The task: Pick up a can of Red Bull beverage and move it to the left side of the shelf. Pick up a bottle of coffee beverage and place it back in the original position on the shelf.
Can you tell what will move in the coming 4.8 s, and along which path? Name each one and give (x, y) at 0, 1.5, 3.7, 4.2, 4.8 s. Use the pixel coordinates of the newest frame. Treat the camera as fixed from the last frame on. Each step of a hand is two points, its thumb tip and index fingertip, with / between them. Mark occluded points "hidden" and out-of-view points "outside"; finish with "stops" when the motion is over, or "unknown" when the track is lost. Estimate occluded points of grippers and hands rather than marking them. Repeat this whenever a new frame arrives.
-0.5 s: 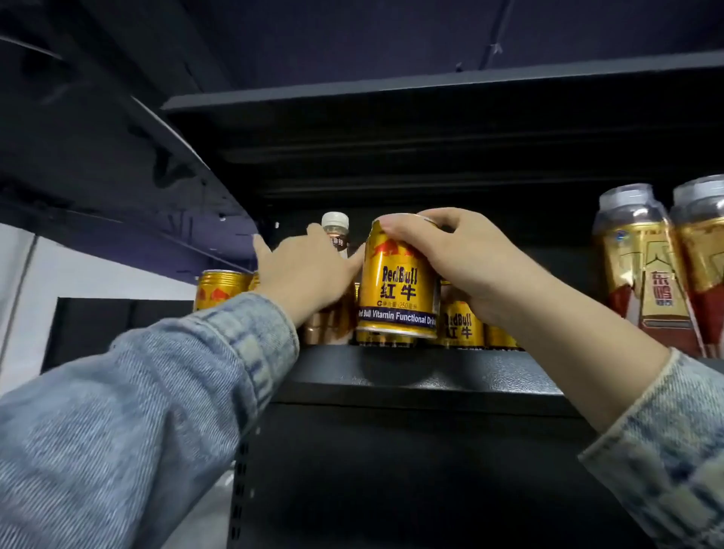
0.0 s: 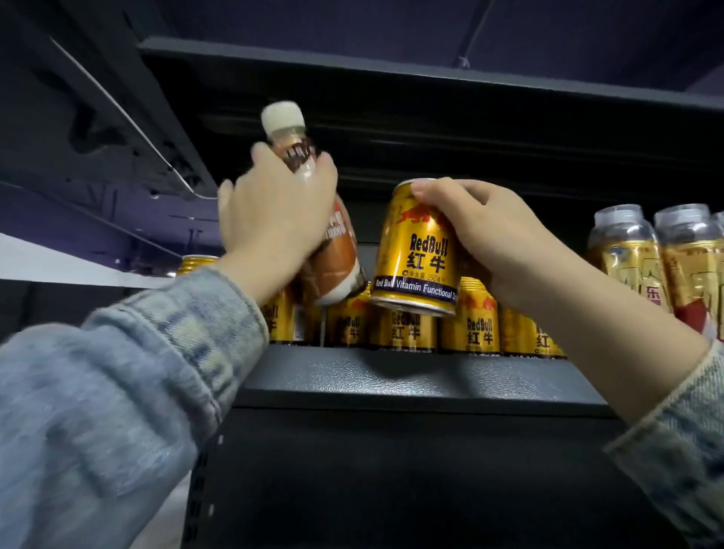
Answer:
gold Red Bull can: (419, 249) (340, 304) hidden hidden hidden
brown Nescafe coffee bottle: (315, 213) (258, 301) hidden outside outside
left hand: (324, 141)/(284, 153) (284, 212)/(261, 225) outside outside outside
right hand: (407, 183)/(417, 185) (315, 267)/(328, 254) outside outside outside

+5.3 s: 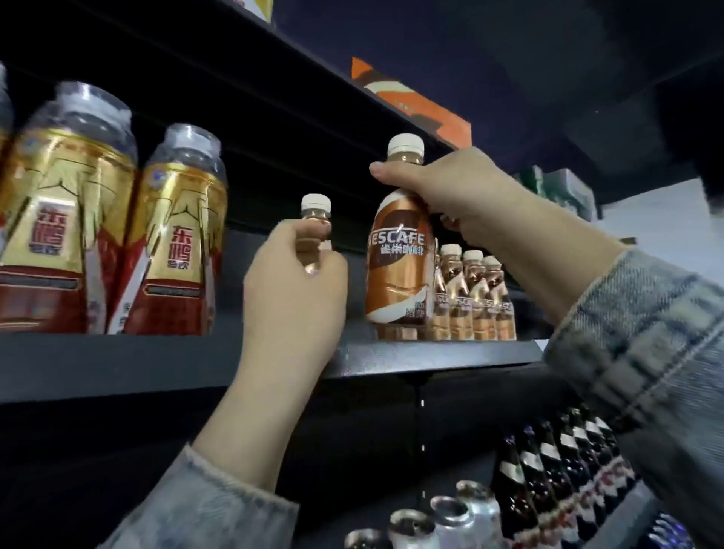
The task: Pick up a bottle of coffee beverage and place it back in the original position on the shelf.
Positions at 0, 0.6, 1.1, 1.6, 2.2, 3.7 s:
brown Nescafe coffee bottle: (400, 240) (367, 275) (355, 286) (357, 286) (359, 284) (384, 285)
brown Nescafe coffee bottle: (313, 263) (307, 273) (312, 275) (321, 277) stops
left hand: (333, 240)/(334, 216) (351, 289)/(330, 291) (355, 291)/(336, 292) (376, 295)/(326, 287) (359, 298)/(344, 297) (354, 259)/(333, 232)
right hand: (371, 164)/(409, 185) (352, 219)/(362, 228) (343, 226)/(356, 230) (352, 227)/(361, 234) (356, 229)/(361, 234) (388, 252)/(384, 219)

